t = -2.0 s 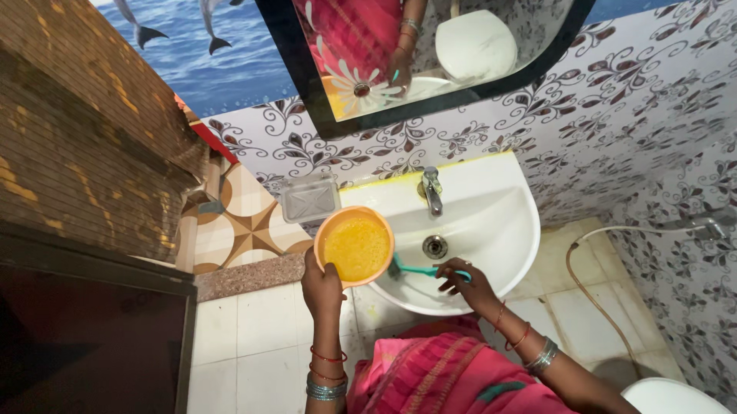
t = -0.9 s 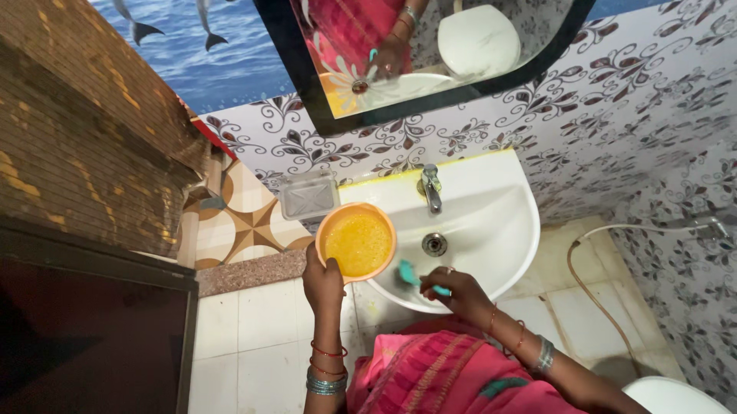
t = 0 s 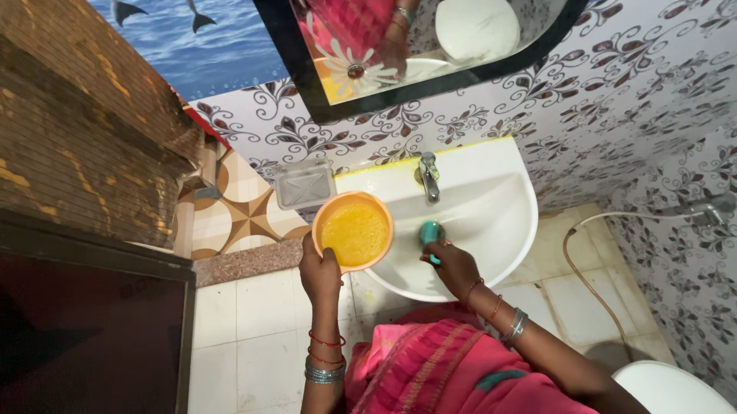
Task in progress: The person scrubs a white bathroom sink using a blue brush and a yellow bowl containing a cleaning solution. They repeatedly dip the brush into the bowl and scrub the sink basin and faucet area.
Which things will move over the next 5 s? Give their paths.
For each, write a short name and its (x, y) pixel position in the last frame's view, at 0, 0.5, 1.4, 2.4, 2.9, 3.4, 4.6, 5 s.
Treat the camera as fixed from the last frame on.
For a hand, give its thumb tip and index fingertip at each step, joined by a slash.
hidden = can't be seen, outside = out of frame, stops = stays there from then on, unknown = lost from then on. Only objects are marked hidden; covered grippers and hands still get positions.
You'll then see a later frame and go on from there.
orange plastic bowl: (352, 231) (354, 234) (353, 233) (353, 228) (352, 229) (355, 230) (435, 230) (395, 232)
teal scrub brush: (432, 243) (414, 259) (413, 244) (448, 253) (448, 250) (444, 248) (475, 263) (446, 265)
left hand: (326, 252)/(321, 231) (327, 253)/(319, 231) (326, 253)/(320, 231) (326, 251)/(318, 227) (326, 251)/(318, 227) (327, 252)/(319, 227) (406, 223)/(409, 203) (362, 242)/(364, 214)
right hand: (424, 259)/(422, 254) (425, 259)/(419, 254) (419, 252)/(415, 246) (455, 278)/(450, 273) (460, 269)/(457, 266) (451, 272)/(448, 269) (484, 277)/(478, 275) (460, 277)/(458, 275)

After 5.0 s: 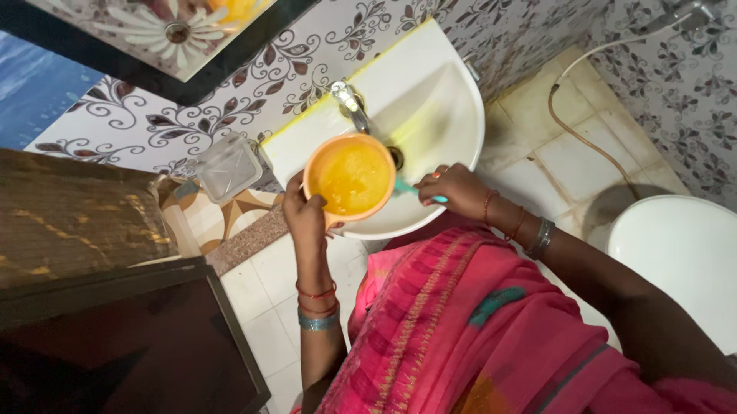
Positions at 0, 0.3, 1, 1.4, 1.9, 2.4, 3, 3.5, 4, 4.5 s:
orange plastic bowl: (350, 177) (304, 199) (283, 199) (280, 198) (294, 161) (307, 102) (303, 78) (285, 161) (277, 196) (275, 203)
teal scrub brush: (415, 191) (400, 191) (369, 202) (397, 189) (398, 108) (388, 113) (380, 114) (395, 98) (432, 70) (384, 98)
left hand: (319, 200)/(311, 170) (280, 225)/(268, 199) (264, 228)/(247, 208) (259, 224)/(249, 206) (260, 182)/(251, 156) (256, 95)/(259, 81) (253, 78)/(254, 59) (253, 184)/(239, 159) (258, 223)/(240, 204) (259, 228)/(242, 217)
right hand: (432, 199)/(429, 197) (425, 199)/(420, 197) (393, 211)/(393, 212) (418, 201)/(406, 194) (422, 141)/(411, 140) (407, 154)/(397, 149) (400, 160)/(389, 151) (421, 138)/(412, 135) (430, 127)/(421, 122) (426, 122)/(411, 120)

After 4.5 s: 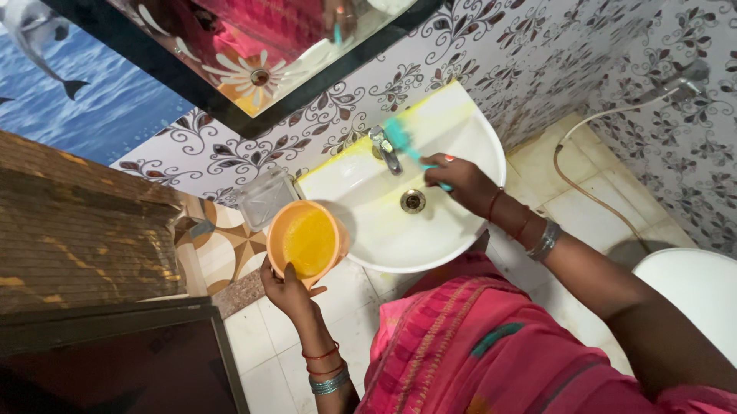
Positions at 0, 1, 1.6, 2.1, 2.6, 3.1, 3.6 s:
teal scrub brush: (413, 154) (420, 158) (404, 231) (369, 178) (352, 204) (448, 198) (406, 225)
left hand: (289, 263)/(275, 252) (291, 264)/(274, 255) (294, 267)/(275, 252) (295, 269)/(276, 253) (293, 269)/(275, 257) (302, 268)/(274, 252) (311, 264)/(273, 253)
right hand: (450, 177)/(437, 174) (462, 188)/(446, 187) (432, 261)/(419, 247) (386, 224)/(380, 219) (386, 229)/(378, 228) (446, 237)/(443, 238) (411, 241)/(408, 238)

